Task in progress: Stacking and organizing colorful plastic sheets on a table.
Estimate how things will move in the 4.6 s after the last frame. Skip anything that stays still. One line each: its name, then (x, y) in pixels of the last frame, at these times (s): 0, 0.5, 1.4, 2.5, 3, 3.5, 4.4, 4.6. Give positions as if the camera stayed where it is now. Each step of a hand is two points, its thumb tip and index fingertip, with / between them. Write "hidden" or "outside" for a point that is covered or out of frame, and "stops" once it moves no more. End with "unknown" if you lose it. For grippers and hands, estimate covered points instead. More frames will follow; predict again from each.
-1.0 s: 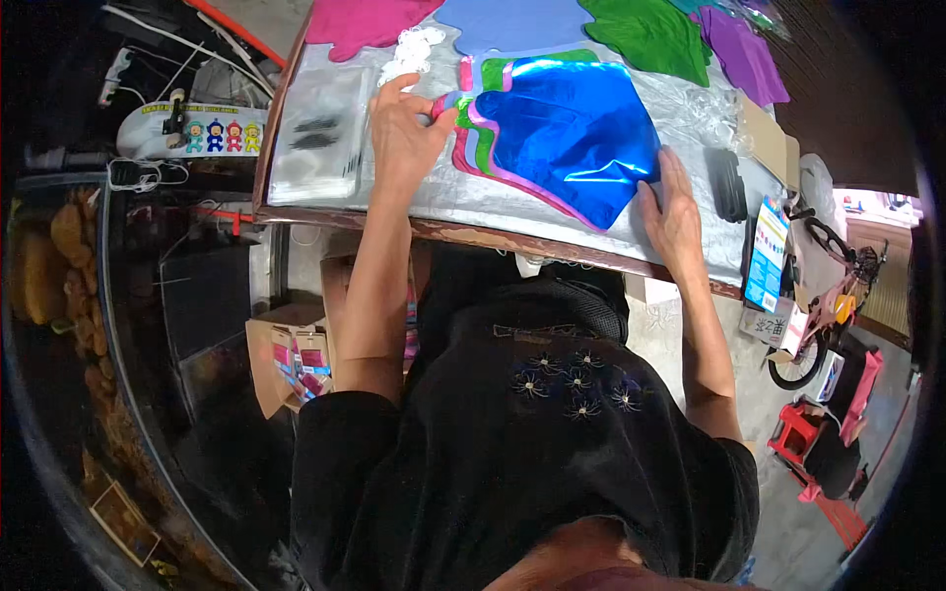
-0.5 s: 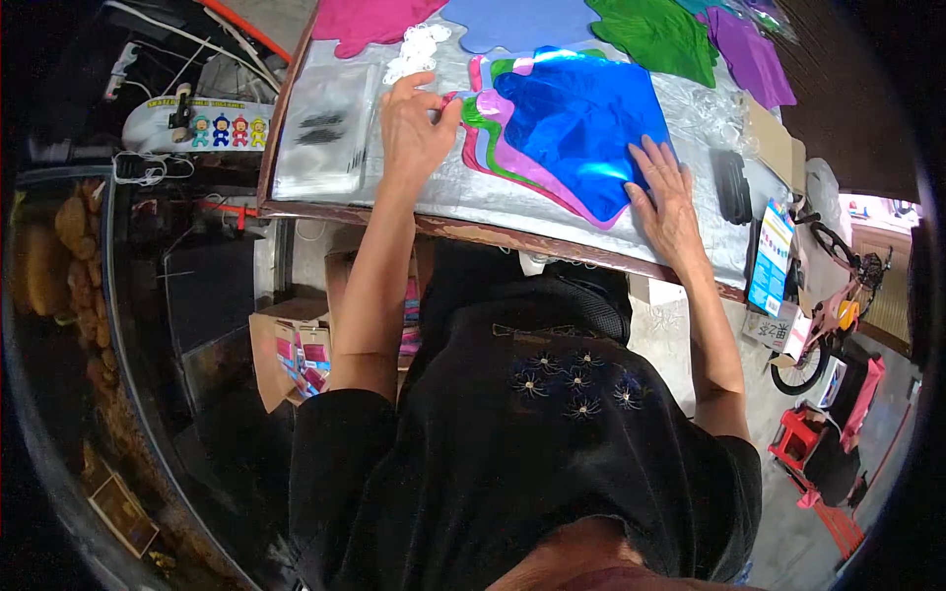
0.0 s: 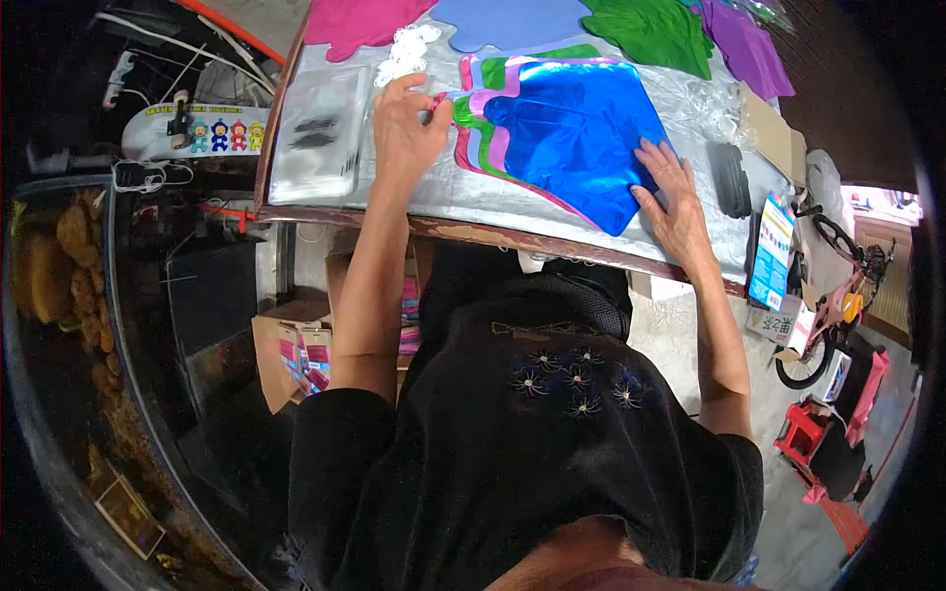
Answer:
left hand: (446, 106)/(433, 110) (443, 105)/(429, 96) (499, 0)/outside outside outside stops

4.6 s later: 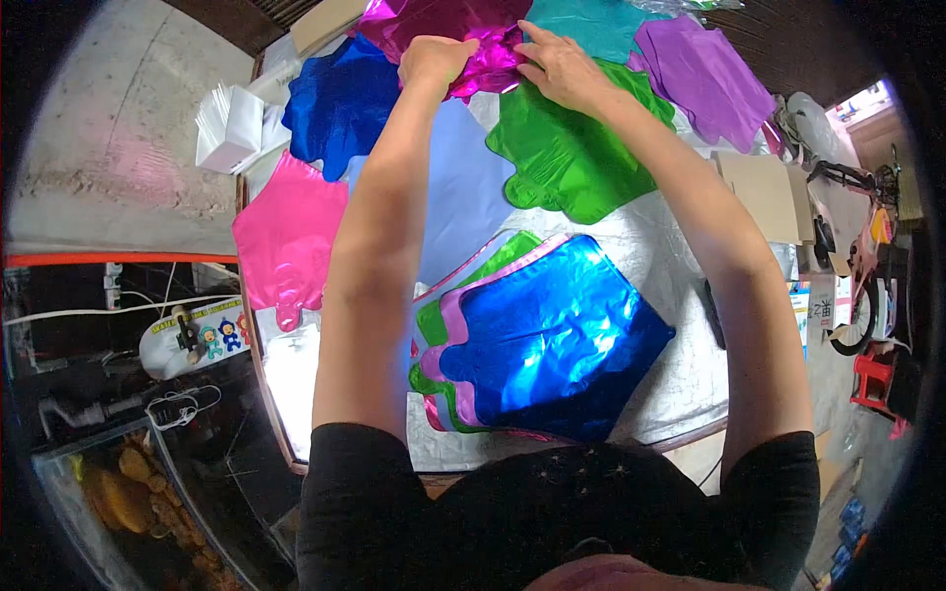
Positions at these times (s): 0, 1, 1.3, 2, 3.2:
shiny magenta foil sheet: (448, 27) (301, 15) (260, 57) (585, 463) (584, 353)
left hand: (478, 47)/(457, 50) outside outside (515, 377)/(542, 386) (456, 400)/(452, 388)
right hand: (522, 65)/(509, 36) (491, 71)/(483, 54) (483, 68)/(482, 49) (766, 286)/(680, 281) (668, 345)/(672, 348)

